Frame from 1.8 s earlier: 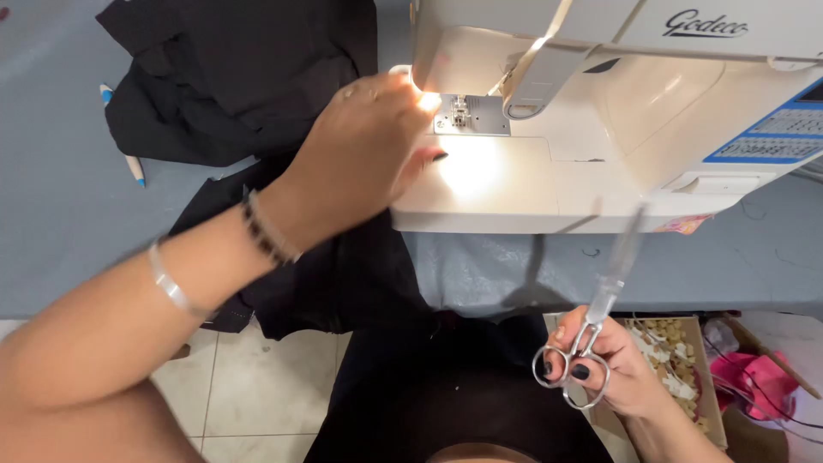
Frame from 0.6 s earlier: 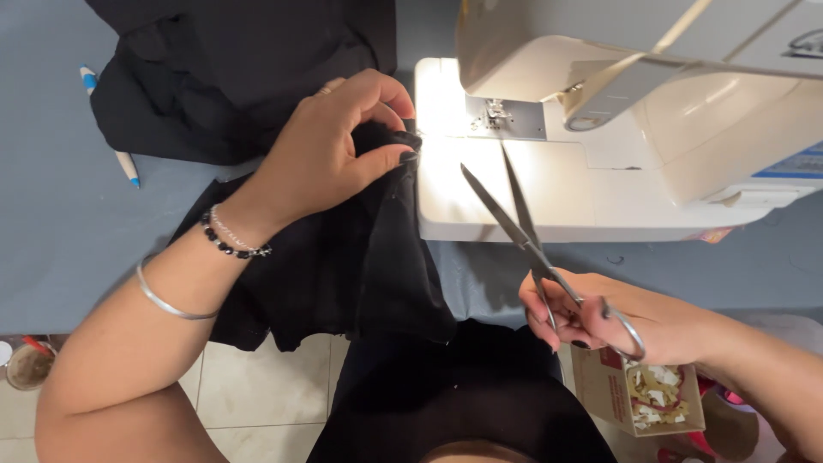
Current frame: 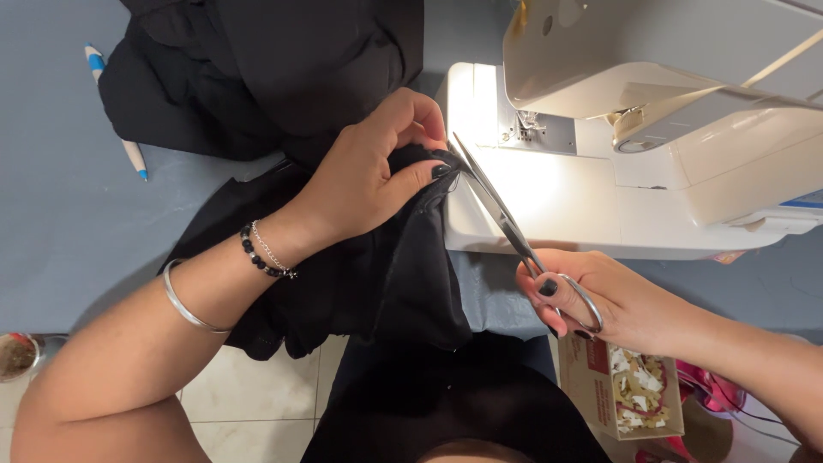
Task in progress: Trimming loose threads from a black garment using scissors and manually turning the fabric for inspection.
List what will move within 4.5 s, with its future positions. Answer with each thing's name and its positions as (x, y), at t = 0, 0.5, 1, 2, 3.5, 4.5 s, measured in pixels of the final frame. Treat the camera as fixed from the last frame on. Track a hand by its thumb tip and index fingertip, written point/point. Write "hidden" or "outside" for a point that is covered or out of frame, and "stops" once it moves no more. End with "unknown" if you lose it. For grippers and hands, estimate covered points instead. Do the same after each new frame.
silver metal scissors: (517, 239) (520, 235) (607, 275) (568, 335) (699, 331) hidden
black garment: (360, 264) (361, 262) (360, 278) (355, 282) (380, 282) (409, 292)
left hand: (439, 165)/(436, 143) (441, 165)/(435, 145) (456, 242)/(460, 232) (443, 214)/(479, 173) (461, 226)/(474, 220) (433, 244)/(419, 239)
right hand: (534, 275)/(555, 309) (535, 275)/(558, 308) (658, 340)/(604, 362) (605, 394)/(613, 396) (678, 392)/(676, 370) (649, 294)/(630, 276)

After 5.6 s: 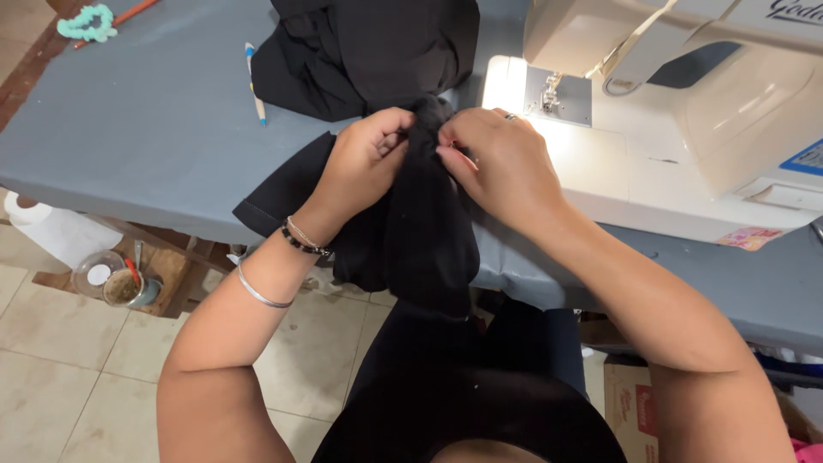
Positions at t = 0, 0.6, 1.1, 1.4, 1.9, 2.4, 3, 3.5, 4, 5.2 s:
black garment: (399, 219) (386, 169) (351, 126) (343, 147) (312, 160) (330, 170) (345, 184) (353, 187) (346, 188) (352, 182)
left hand: (412, 145)/(423, 127) (323, 36)/(336, 43) (358, 67)/(330, 63) (366, 180)/(332, 196) (419, 187)/(402, 156) (445, 231)/(433, 207) (421, 244)/(425, 236) (419, 231)/(418, 265) (430, 244)/(429, 261) (424, 262)/(440, 258)
right hand: (444, 153)/(447, 147) (512, 36)/(482, 85) (437, 163)/(438, 166) (437, 210)/(442, 200) (475, 218)/(478, 215) (501, 252)/(494, 245) (477, 225)/(473, 227) (494, 233)/(490, 237) (486, 236)/(486, 240) (505, 230)/(494, 228)

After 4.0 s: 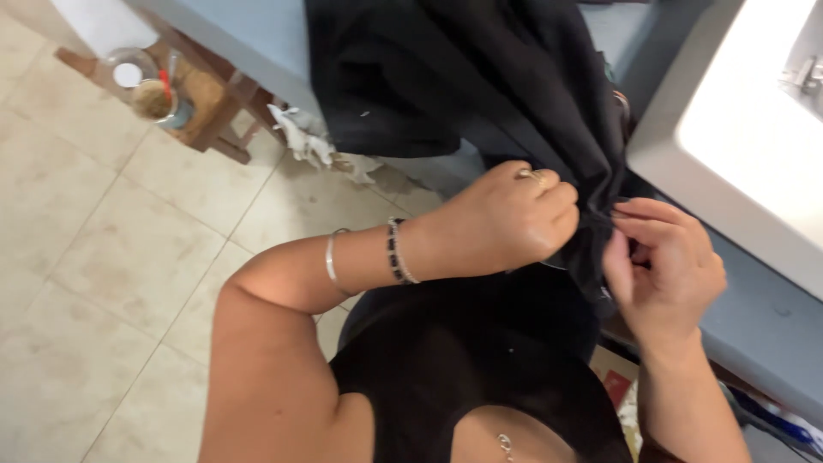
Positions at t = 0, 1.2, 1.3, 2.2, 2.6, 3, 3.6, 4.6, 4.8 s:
black garment: (476, 90) (499, 89) (499, 84) (501, 25) (529, 19) (564, 140) (545, 147) (562, 220) (561, 223)
left hand: (558, 208)/(547, 227) (569, 244)/(585, 244) (572, 200)/(614, 202) (680, 138)/(667, 146) (625, 156)/(618, 165) (541, 222)/(534, 237) (518, 220)/(515, 239) (535, 191)/(555, 163) (534, 205)/(555, 167)
right hand: (622, 220)/(623, 227) (651, 224)/(643, 219) (659, 245)/(660, 247) (733, 251)/(733, 242) (700, 275)/(696, 271) (646, 312)/(612, 306) (593, 315)/(579, 311) (557, 344)/(552, 345) (580, 343)/(571, 338)

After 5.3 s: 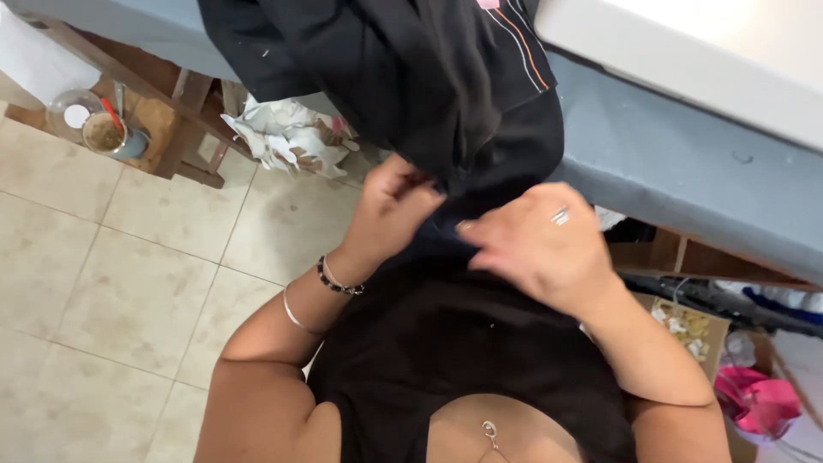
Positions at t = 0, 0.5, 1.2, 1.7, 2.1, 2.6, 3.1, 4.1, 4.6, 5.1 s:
black garment: (418, 84) (388, 82) outside (405, 19) (409, 9) (427, 32) (428, 32) (424, 32) (461, 27) (442, 41)
left hand: (435, 190)/(434, 181) (434, 192)/(447, 152) (518, 96)/(509, 63) (593, 166)/(605, 92) (641, 128)/(652, 86) (676, 79)/(672, 98) (668, 91)/(677, 103) (675, 80)/(672, 99) (640, 124)/(687, 105) (625, 126)/(652, 107)
right hand: (481, 245)/(472, 230) (493, 137)/(491, 141) (602, 73)/(584, 72) (639, 138)/(646, 104) (666, 121)/(660, 115) (733, 108)/(726, 96) (721, 117)/(724, 97) (708, 117)/(691, 115) (750, 108)/(742, 94) (677, 155)/(685, 157)

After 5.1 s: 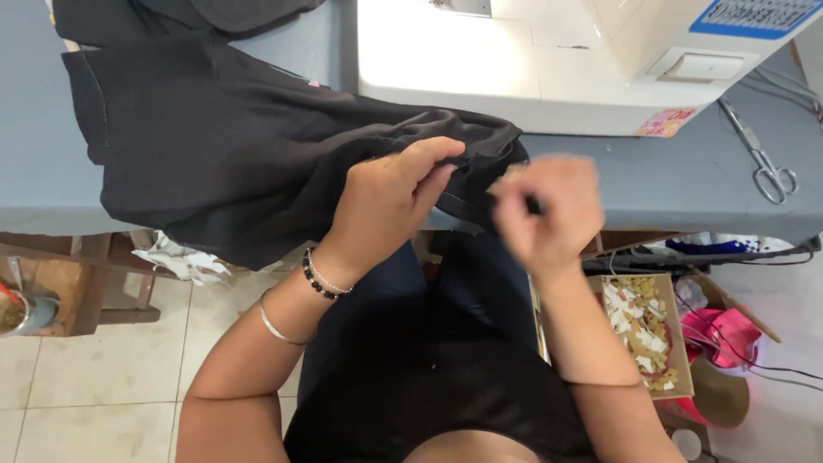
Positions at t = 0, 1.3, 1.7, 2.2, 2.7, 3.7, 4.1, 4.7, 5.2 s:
black garment: (264, 148) (273, 145) (266, 149) (303, 178) (307, 182) (555, 290) (535, 263) (514, 270) (522, 267)
left hand: (447, 166)/(459, 146) (452, 154)/(460, 144) (453, 194)/(467, 177) (435, 243)/(445, 214) (441, 246)/(448, 231) (546, 277)/(541, 275) (550, 288)/(545, 260) (543, 316)/(541, 309) (542, 297)/(544, 294)
right hand: (493, 177)/(499, 176) (598, 145)/(591, 137) (525, 206)/(538, 192) (488, 277)/(488, 276) (485, 229)/(479, 232) (578, 296)/(573, 294) (572, 282)/(566, 279) (560, 313)/(559, 309) (578, 308)/(579, 306)

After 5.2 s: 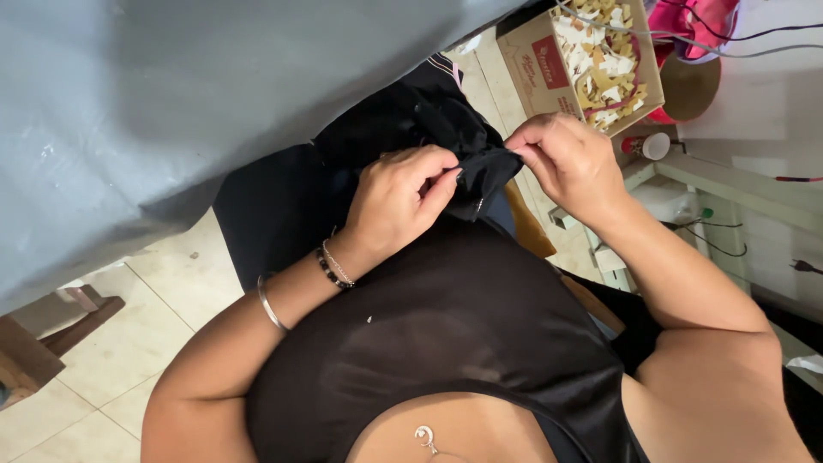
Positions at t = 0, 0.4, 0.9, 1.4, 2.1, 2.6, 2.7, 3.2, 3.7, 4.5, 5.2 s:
black garment: (418, 129) (424, 125) (422, 111) (420, 124) (420, 131) (415, 127) stops
left hand: (458, 170)/(460, 162) (450, 170)/(448, 154) (459, 157)/(450, 141) (434, 176)/(430, 174) (428, 176)/(427, 175) (435, 177)/(445, 169) (436, 178)/(447, 171) (440, 181)/(440, 178) (442, 177)/(440, 171) (436, 163)/(435, 162) (432, 169)/(439, 160)
right hand: (513, 149)/(514, 143) (498, 163)/(498, 151) (493, 161)/(505, 144) (506, 167)/(495, 168) (486, 151)/(495, 147) (455, 168)/(456, 159) (459, 167)/(458, 161) (451, 145)/(450, 149) (454, 156)/(451, 151) (450, 155)/(454, 152) (464, 142)/(457, 142)

